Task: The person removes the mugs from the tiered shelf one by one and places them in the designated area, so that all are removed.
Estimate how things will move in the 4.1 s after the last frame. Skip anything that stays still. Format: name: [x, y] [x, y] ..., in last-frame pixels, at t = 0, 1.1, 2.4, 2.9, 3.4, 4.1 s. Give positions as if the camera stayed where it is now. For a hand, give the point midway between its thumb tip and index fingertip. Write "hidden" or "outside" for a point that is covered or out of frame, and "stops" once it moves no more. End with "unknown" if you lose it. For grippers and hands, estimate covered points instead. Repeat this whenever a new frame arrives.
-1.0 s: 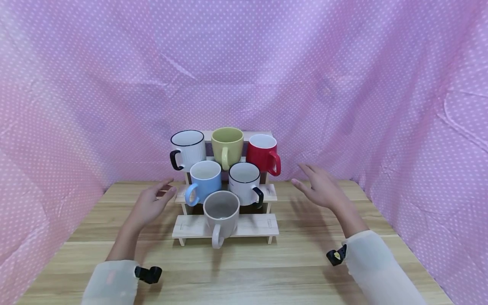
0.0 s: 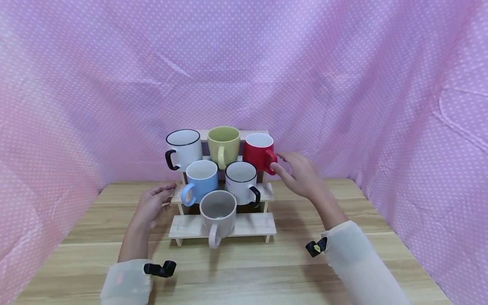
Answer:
red mug: [258, 152] [258, 152] [274, 153] [299, 151] [315, 161] [324, 173]
right hand: [273, 161] [268, 159] [286, 161] [310, 161] [324, 170] [331, 181]

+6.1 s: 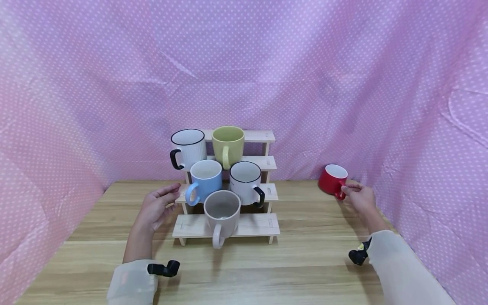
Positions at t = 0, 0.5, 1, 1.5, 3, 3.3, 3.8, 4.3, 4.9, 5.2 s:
right hand: [344, 186] [335, 169] [306, 158] [276, 154] [224, 160] [223, 159] [220, 161] [221, 160] [221, 153] [224, 151]

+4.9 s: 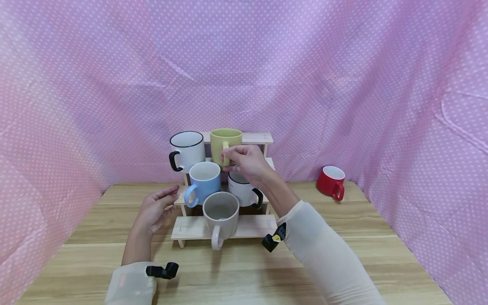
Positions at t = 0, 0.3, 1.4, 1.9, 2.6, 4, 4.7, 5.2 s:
yellow-green mug: [226, 147] [226, 145] [262, 129] [296, 131] [309, 150] [310, 178] stops
right hand: [220, 155] [222, 153] [261, 137] [296, 138] [311, 156] [316, 184] [316, 188] [315, 188]

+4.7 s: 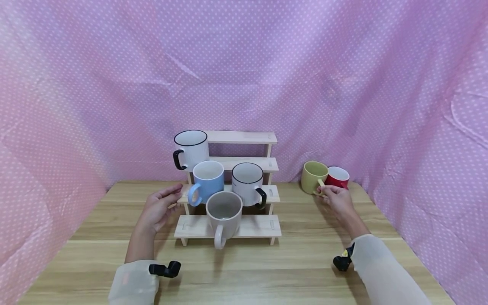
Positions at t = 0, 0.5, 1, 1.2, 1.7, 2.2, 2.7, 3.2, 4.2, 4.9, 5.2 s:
right hand: [320, 189] [319, 189] [319, 189] [320, 190] [328, 181] [318, 167] [294, 159] [264, 153] [197, 156] [175, 161] [173, 162]

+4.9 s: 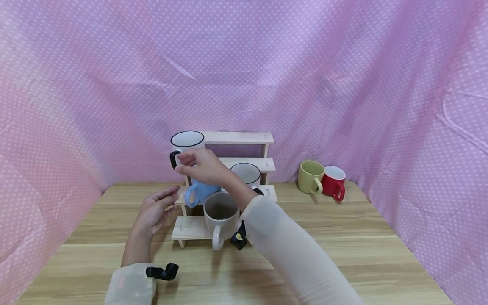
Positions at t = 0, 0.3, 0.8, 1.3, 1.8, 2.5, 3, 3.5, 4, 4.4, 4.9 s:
white mug with black rim and handle: [188, 148] [188, 148] [188, 148] [188, 148] [188, 148] [188, 148] [185, 146] [184, 146] [182, 147] [177, 147] [180, 138]
right hand: [172, 163] [170, 164] [169, 168] [170, 167] [169, 167] [168, 166] [164, 160] [164, 153] [169, 148] [170, 148] [175, 143]

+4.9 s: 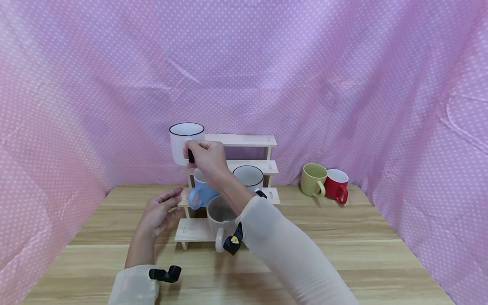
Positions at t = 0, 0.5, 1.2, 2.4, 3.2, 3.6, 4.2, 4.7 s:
white mug with black rim and handle: [187, 142] [198, 135] [232, 125] [300, 134] [295, 159] [293, 170] [290, 182] [289, 180]
right hand: [181, 147] [194, 139] [229, 127] [300, 135] [298, 164] [296, 174] [294, 184] [292, 185]

